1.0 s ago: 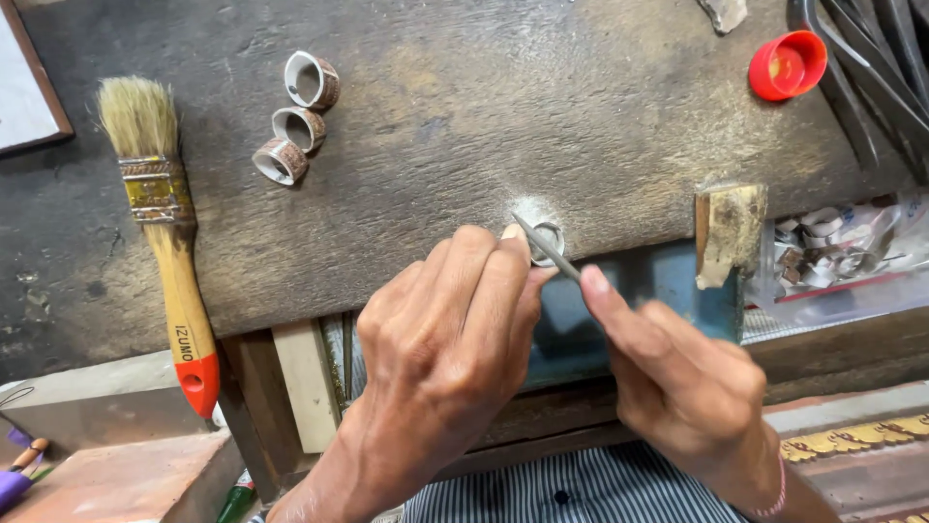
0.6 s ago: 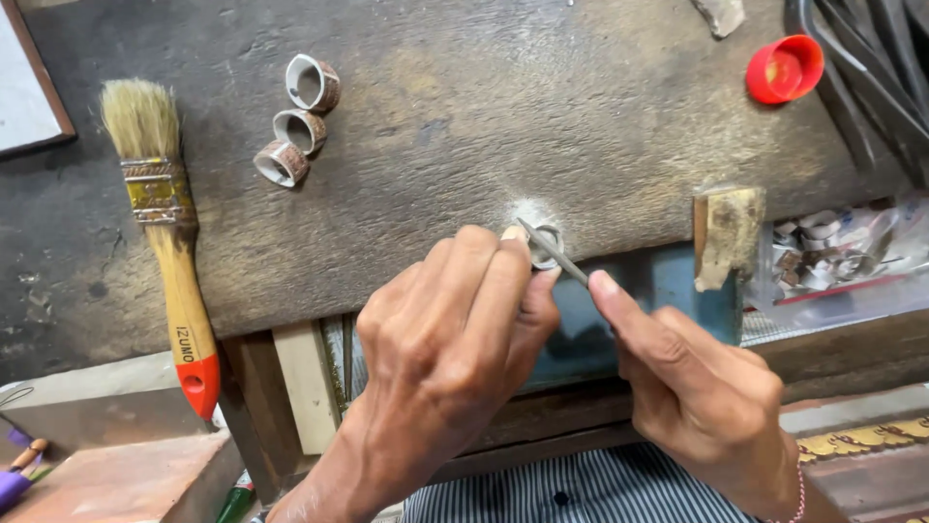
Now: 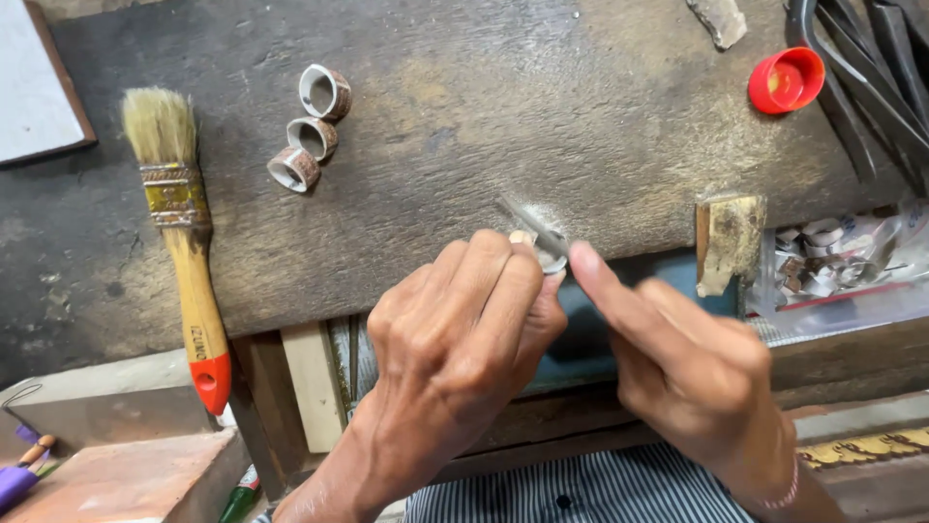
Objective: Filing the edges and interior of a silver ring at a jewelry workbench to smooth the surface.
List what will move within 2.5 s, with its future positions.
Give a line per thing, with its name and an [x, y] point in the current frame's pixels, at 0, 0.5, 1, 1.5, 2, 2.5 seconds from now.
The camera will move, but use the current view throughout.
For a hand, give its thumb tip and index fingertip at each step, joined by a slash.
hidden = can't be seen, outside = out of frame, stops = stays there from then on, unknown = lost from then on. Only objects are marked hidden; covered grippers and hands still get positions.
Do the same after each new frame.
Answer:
small metal hand file: [540, 230] [515, 198] [526, 205] [531, 201] [562, 206] [546, 216]
left hand: [538, 259]/[525, 293] [537, 260]/[523, 301] [532, 258]/[520, 286] [548, 261]/[517, 283] [570, 270]/[531, 240] [573, 261]/[534, 238]
right hand: [616, 308]/[584, 258] [597, 273]/[568, 230] [606, 286]/[577, 237] [608, 286]/[582, 234] [633, 297]/[614, 239] [626, 294]/[597, 247]

